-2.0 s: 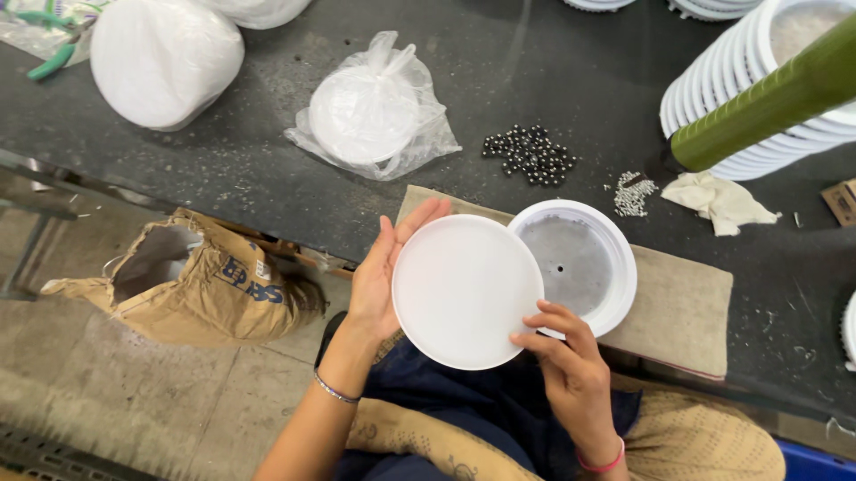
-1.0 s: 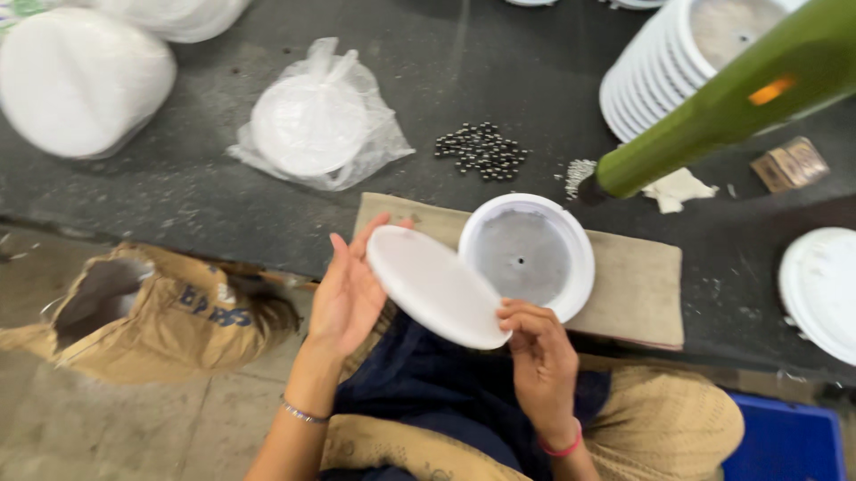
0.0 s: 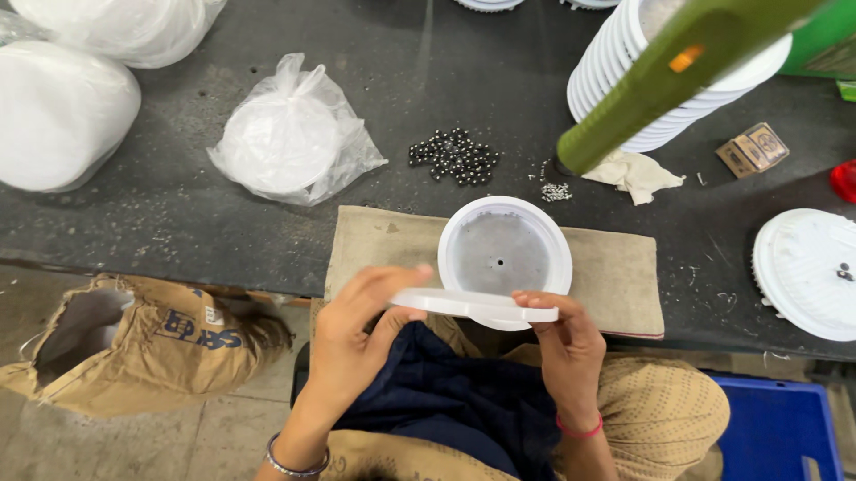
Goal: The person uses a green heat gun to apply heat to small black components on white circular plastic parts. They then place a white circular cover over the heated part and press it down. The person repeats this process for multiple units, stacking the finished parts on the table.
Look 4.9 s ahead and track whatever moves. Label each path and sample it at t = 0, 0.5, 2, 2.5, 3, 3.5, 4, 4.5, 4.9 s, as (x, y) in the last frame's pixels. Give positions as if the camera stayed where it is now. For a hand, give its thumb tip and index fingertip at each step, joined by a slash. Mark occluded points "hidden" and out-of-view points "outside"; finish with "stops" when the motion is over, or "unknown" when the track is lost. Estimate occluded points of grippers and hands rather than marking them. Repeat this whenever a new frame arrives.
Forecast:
white round diffuser cover: (473, 306) (498, 314) (501, 264) (501, 263) (500, 261) (501, 261) (472, 290) hidden hidden
white round ribbed housing: (504, 257) (504, 257) (504, 257) (504, 257) (504, 264) (504, 263) (476, 292) (505, 296) (486, 301)
left hand: (412, 309)/(422, 276) (426, 315)/(435, 286) (453, 281)/(445, 247) (451, 282)/(451, 245) (438, 234)/(441, 223) (457, 250)/(450, 223) (450, 261)/(431, 234) (452, 307)/(467, 279) (454, 330)/(474, 313)
right hand: (534, 312)/(536, 299) (552, 337)/(555, 317) (553, 275)/(563, 254) (558, 278)/(561, 257) (571, 288)/(570, 273) (554, 294)/(562, 271) (524, 325)/(537, 299) (537, 314)/(573, 291) (510, 331)/(500, 305)

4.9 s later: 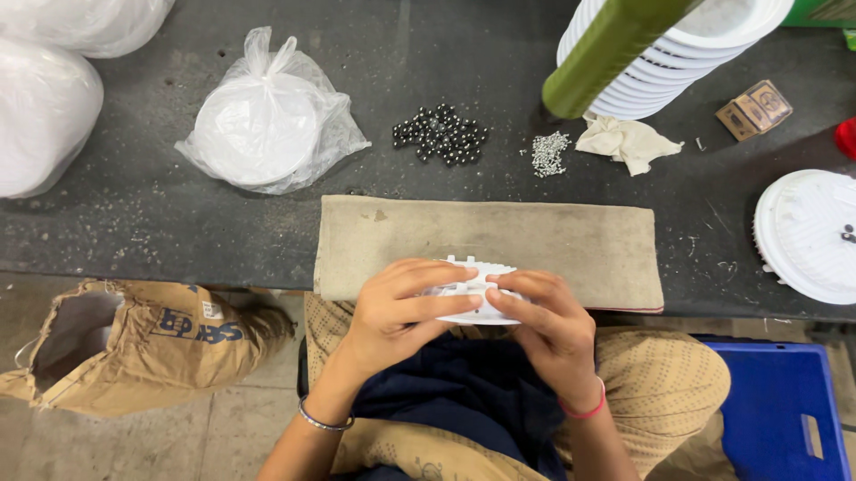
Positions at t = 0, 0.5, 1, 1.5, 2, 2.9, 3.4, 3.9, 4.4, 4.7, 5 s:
left hand: (448, 317)/(466, 300) (451, 328)/(460, 311) (463, 331)/(458, 312) (460, 332)/(457, 314) (443, 326)/(464, 313) (451, 341)/(458, 312) (440, 325)/(456, 313) (447, 331)/(452, 311) (467, 322)/(458, 300) stops
right hand: (506, 315)/(493, 290) (491, 327)/(482, 298) (486, 331)/(483, 301) (486, 331)/(484, 301) (477, 329)/(487, 294) (478, 325)/(475, 301) (462, 334)/(473, 306) (470, 330)/(472, 304) (466, 332)/(474, 301) (463, 340)/(473, 301) (464, 339)/(473, 302)

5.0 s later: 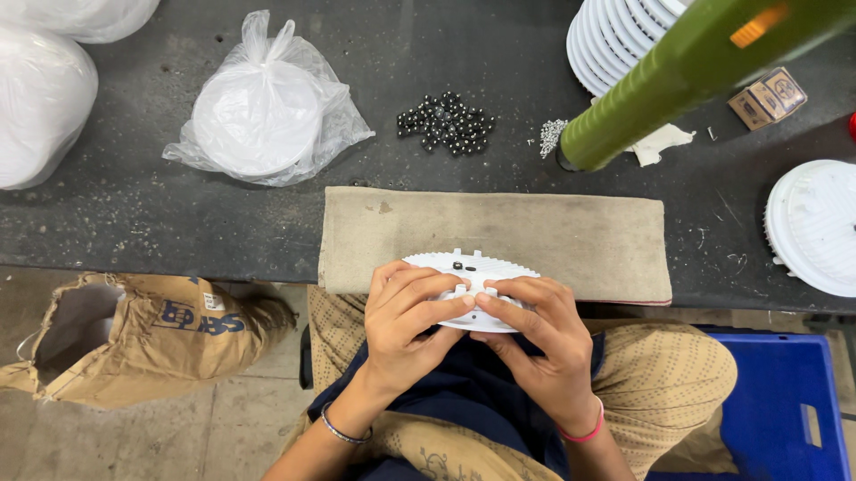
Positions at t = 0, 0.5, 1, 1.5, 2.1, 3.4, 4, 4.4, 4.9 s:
white round ribbed housing: (471, 289) (469, 289) (469, 289) (467, 288) (468, 288) (473, 283) (451, 226) (495, 258) (502, 266)
left hand: (470, 315)/(468, 300) (465, 314)/(467, 301) (463, 314)/(465, 302) (474, 316)/(461, 300) (479, 318)/(460, 298) (459, 309)/(470, 291) (429, 234)/(414, 211) (461, 275)/(463, 250) (471, 283)/(482, 263)
right hand: (475, 333)/(484, 296) (477, 332)/(483, 295) (476, 332)/(482, 298) (476, 330)/(480, 296) (479, 328)/(481, 295) (487, 315)/(488, 283) (460, 264)/(526, 214) (564, 239)/(561, 223) (570, 162)/(573, 159)

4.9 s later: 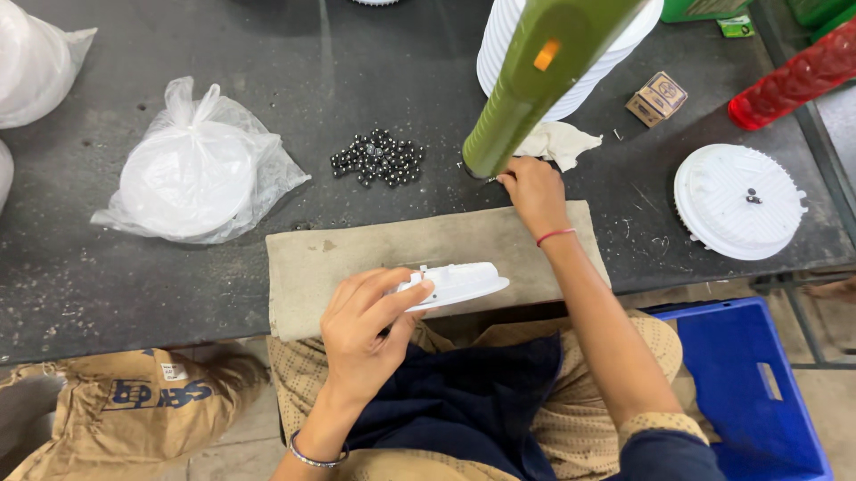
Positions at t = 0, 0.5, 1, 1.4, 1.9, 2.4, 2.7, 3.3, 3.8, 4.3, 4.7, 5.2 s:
white round ribbed housing: (444, 286) (442, 296) (440, 305) (436, 305) (437, 304) (446, 292) (446, 286) stops
green electric screwdriver: (546, 67) (546, 67) (546, 67) (546, 67) (546, 67) (546, 67) (542, 12) (694, 211) (695, 203) (696, 205) (687, 227) (664, 58)
left hand: (419, 307)/(424, 287) (417, 321)/(429, 300) (428, 328)/(434, 305) (432, 329)/(437, 305) (433, 330)/(440, 307) (428, 314)/(436, 294) (430, 307)/(432, 288) (430, 303)/(432, 284) (430, 304)/(434, 283) (432, 301)/(428, 277) (435, 290)/(402, 248) (420, 304)/(422, 276)
right hand: (502, 177)/(505, 174) (510, 178)/(510, 176) (476, 325)/(461, 316) (483, 327)/(469, 320) (469, 323)/(465, 314) (517, 175)/(570, 125) (460, 61)/(483, 29) (569, 228)/(571, 254) (548, 225)/(556, 253) (532, 233)/(542, 255) (504, 234)/(527, 263) (552, 153)/(553, 123)

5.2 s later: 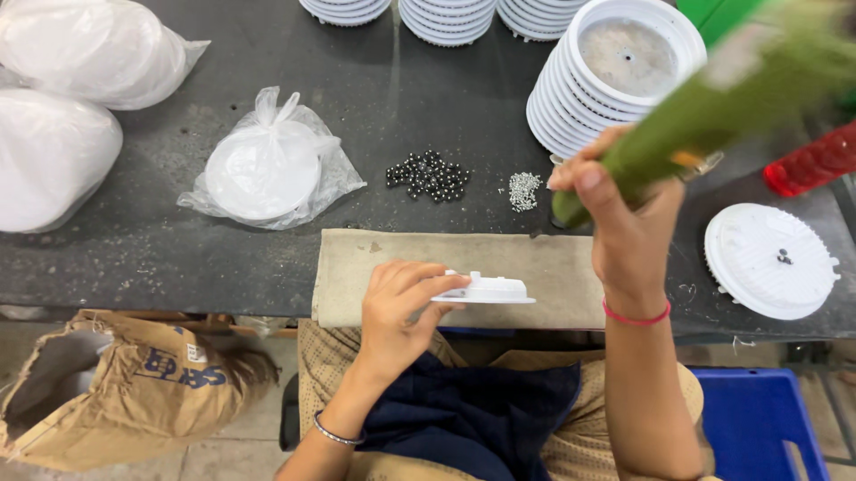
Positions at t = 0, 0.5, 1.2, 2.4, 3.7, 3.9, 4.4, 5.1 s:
white round ribbed housing: (476, 289) (466, 276) (468, 311) (489, 310) (468, 315) (474, 312) (489, 310) (485, 304)
green electric screwdriver: (702, 114) (562, 60) (562, 60) (562, 60) (562, 60) (562, 60) (717, 135) (746, 276)
left hand: (454, 306)/(461, 278) (407, 275)/(396, 243) (451, 326)/(466, 308) (454, 324)/(485, 304) (460, 339)/(475, 313) (460, 333)/(476, 308) (459, 320)/(477, 304) (449, 320)/(471, 299)
right hand: (597, 176)/(598, 155) (479, 315)/(493, 284) (490, 329)/(480, 296) (536, 209)/(539, 201) (517, 352)/(496, 334) (521, 344)/(504, 322) (604, 158)/(640, 136) (704, 266)/(683, 247)

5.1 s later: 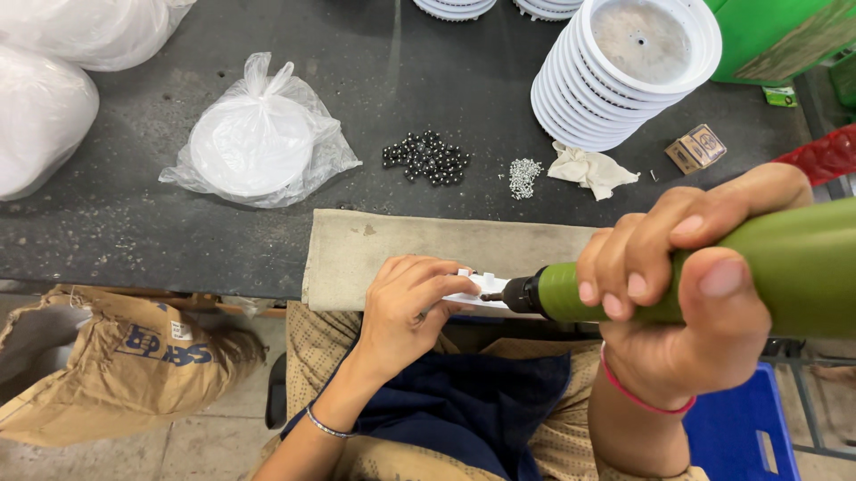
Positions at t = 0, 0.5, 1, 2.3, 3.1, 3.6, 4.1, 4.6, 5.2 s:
white round diffuser cover: hidden hidden hidden hidden (405, 260) (454, 309) (458, 303) (463, 296) (436, 251)
white round ribbed housing: (481, 290) (480, 288) (474, 292) (404, 269) (405, 256) (454, 309) (489, 366) (464, 291) (436, 251)
green electric screwdriver: (749, 271) (741, 263) (721, 255) (615, 72) (565, 67) stops
left hand: (444, 305)/(468, 285) (445, 304)/(469, 284) (460, 302)/(452, 260) (364, 262)/(362, 231) (352, 235)/(351, 210) (404, 269)/(416, 256) (464, 353)/(487, 333) (405, 270)/(411, 243) (395, 230)/(401, 217)
right hand: (725, 260)/(699, 239) (695, 250)/(683, 231) (648, 236)/(658, 225) (524, 125)/(550, 102) (503, 259)/(495, 220) (522, 309)/(495, 306) (542, 334)/(490, 340) (607, 314)/(580, 304) (717, 284)/(703, 289)

